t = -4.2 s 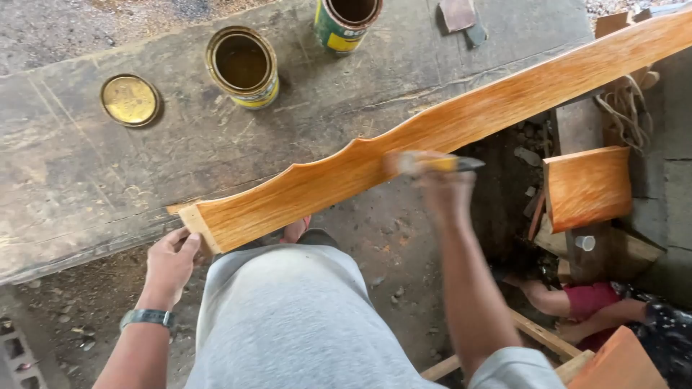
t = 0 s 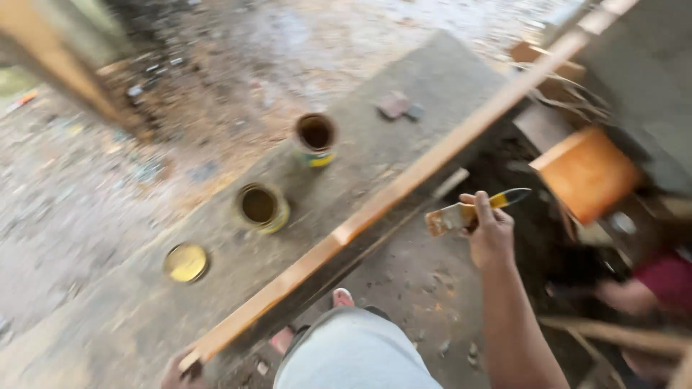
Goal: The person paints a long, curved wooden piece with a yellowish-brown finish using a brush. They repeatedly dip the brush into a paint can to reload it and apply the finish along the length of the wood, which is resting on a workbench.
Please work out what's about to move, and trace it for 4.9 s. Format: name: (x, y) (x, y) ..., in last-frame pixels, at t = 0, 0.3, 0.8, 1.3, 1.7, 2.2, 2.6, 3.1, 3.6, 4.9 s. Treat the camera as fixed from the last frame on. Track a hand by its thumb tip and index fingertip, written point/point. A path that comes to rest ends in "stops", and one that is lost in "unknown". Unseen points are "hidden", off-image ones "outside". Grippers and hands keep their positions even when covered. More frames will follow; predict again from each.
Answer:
long curved wooden board: (432, 162) (419, 170) (397, 184) (388, 187) (379, 198) (368, 201) (372, 200) (376, 199) (374, 203) (372, 204)
yellow-handled paintbrush: (476, 211) (323, 193) (243, 199) (301, 194) (262, 194) (266, 193) (302, 197) (333, 250) (291, 291) (325, 250)
left hand: (199, 359)/(199, 349) (203, 366)/(200, 350) (197, 372)/(197, 350) (191, 378)/(199, 350) stops
right hand: (476, 195)/(461, 199) (314, 198)/(314, 190) (236, 209)/(250, 200) (305, 186)/(305, 195) (248, 200)/(263, 196) (259, 193)/(265, 198) (309, 191)/(306, 199) (319, 254)/(322, 246) (278, 294)/(285, 283) (309, 253)/(318, 244)

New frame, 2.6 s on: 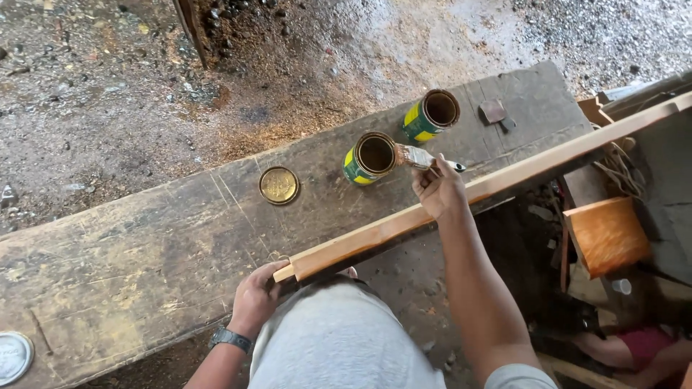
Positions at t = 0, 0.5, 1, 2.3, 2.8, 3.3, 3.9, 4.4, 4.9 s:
long curved wooden board: (497, 182) (500, 182) (498, 185) (495, 186) (493, 186) (490, 186) (490, 187) (488, 189) (482, 185)
yellow-handled paintbrush: (428, 160) (446, 214) (407, 237) (449, 210) (448, 214) (453, 213) (409, 233) (443, 216) (396, 236)
right hand: (438, 156)/(431, 163) (432, 214)/(433, 209) (396, 235)/(400, 229) (434, 208)/(441, 204) (436, 214)/(443, 208) (438, 214)/(444, 208) (404, 232)/(409, 227) (425, 217)/(429, 220) (381, 238)/(380, 232)

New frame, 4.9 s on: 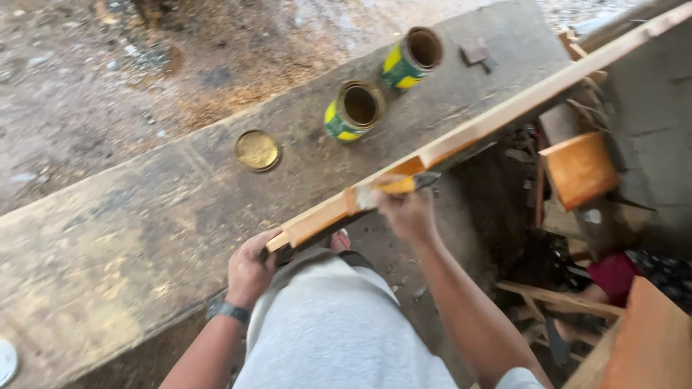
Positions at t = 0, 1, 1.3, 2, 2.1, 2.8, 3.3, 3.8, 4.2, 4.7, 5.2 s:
yellow-handled paintbrush: (394, 188) (383, 188) (321, 242) (318, 245) (325, 231) (395, 194) (319, 227) (326, 223) (331, 223) (374, 210) (400, 191)
right hand: (378, 191)/(376, 186) (369, 191)/(374, 184) (329, 241)/(322, 229) (320, 238)/(319, 229) (316, 233)/(321, 226) (385, 198)/(388, 187) (301, 236)/(305, 226) (314, 227)/(321, 214) (314, 226)/(321, 214) (363, 209)/(364, 199) (389, 197)/(387, 188)

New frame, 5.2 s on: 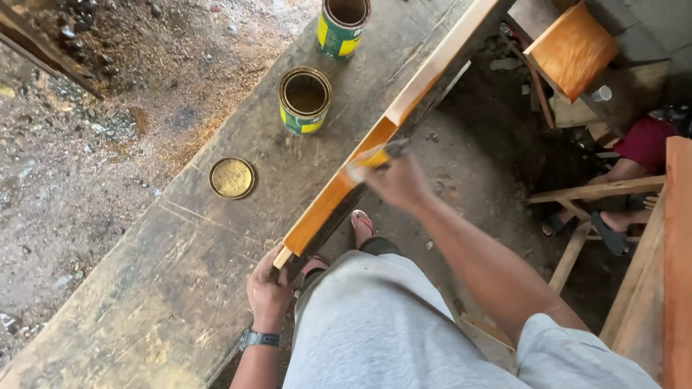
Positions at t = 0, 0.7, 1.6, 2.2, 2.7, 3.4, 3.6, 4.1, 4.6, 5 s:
long curved wooden board: (430, 70) (415, 88) (441, 55) (439, 59) (438, 62) (442, 57) (441, 55) (447, 51) (441, 56) (448, 45)
yellow-handled paintbrush: (373, 160) (395, 115) (436, 68) (476, 21) (473, 28) (436, 75) (436, 76) (438, 68) (474, 13) (426, 89)
left hand: (282, 267)/(284, 247) (285, 267)/(274, 248) (296, 250)/(291, 240) (296, 252)/(293, 240) (294, 256)/(283, 239) (290, 260)/(293, 243) (290, 260)/(298, 249) (289, 264)/(287, 241) (293, 254)/(280, 231) (314, 152)/(258, 144)
right hand: (364, 171)/(360, 162) (387, 125)/(383, 121) (425, 77)/(422, 72) (475, 28)/(463, 17) (461, 38)/(460, 33) (426, 85)/(421, 78) (425, 85)/(423, 76) (424, 79)/(421, 73) (461, 25)/(461, 18) (432, 86)/(423, 88)

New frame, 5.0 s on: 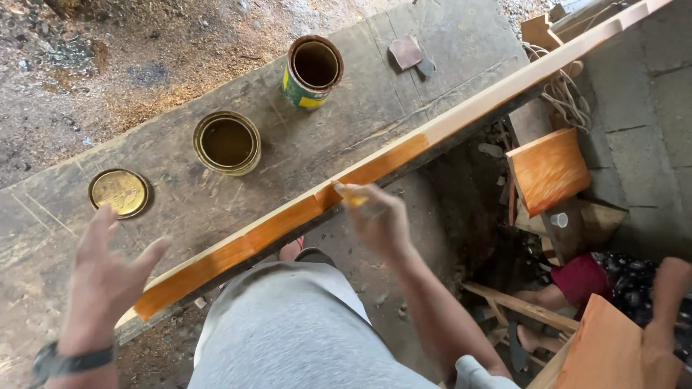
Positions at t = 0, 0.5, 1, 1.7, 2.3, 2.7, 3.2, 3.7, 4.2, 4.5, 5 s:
yellow-handled paintbrush: (353, 196) (360, 204) (422, 154) (386, 167) (314, 246) (379, 207) (216, 144) (280, 111) (369, 90) (461, 122) (438, 152)
open green and yellow paint can: (228, 144) (228, 144) (228, 144) (228, 144) (228, 144) (228, 144) (226, 145) (247, 155) (281, 151) (276, 146) (317, 135)
left hand: (171, 238)/(109, 200) (269, 175)/(189, 117) (250, 173)/(155, 125) (186, 196)/(81, 161) (153, 211)/(68, 178) (191, 204)/(106, 153) (252, 180)/(191, 118) (265, 183)/(222, 130) (299, 179)/(260, 125) (298, 169)/(253, 125) (304, 174)/(241, 132)
right hand: (359, 195)/(351, 192) (360, 196)/(355, 186) (420, 151)/(422, 144) (370, 173)/(375, 161) (298, 244)/(304, 237) (355, 204)/(363, 195) (219, 148)/(219, 137) (266, 122)/(274, 117) (362, 94)/(365, 95) (454, 116)/(454, 112) (438, 143)/(436, 140)

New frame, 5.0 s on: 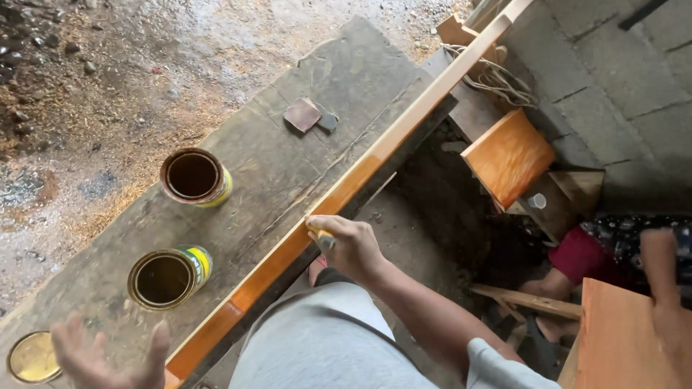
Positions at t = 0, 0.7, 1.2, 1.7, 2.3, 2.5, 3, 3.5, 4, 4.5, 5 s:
yellow-handled paintbrush: (320, 234) (368, 173) (383, 183) (398, 171) (361, 179) (312, 245) (396, 166) (455, 94) (425, 129) (448, 102) (493, 42)
open green and yellow paint can: (170, 278) (194, 260) (200, 257) (200, 256) (194, 233) (196, 225) (226, 209) (298, 158) (331, 112) (338, 105) (346, 98)
left hand: (163, 323)/(58, 327) (216, 277)/(126, 267) (219, 269)/(140, 271) (216, 265)/(152, 268) (218, 252)/(136, 235) (222, 248)/(143, 225) (249, 233)/(180, 205) (311, 185)/(252, 152) (340, 136)/(294, 109) (349, 133)/(298, 103) (363, 144)/(326, 127)
right hand: (318, 226)/(314, 224) (371, 177)/(360, 179) (378, 171)/(378, 161) (397, 155)/(394, 157) (372, 169)/(363, 158) (319, 231)/(307, 223) (384, 171)/(384, 161) (443, 98)/(441, 93) (426, 120)/(419, 113) (448, 88)/(443, 86) (485, 44)/(483, 36)

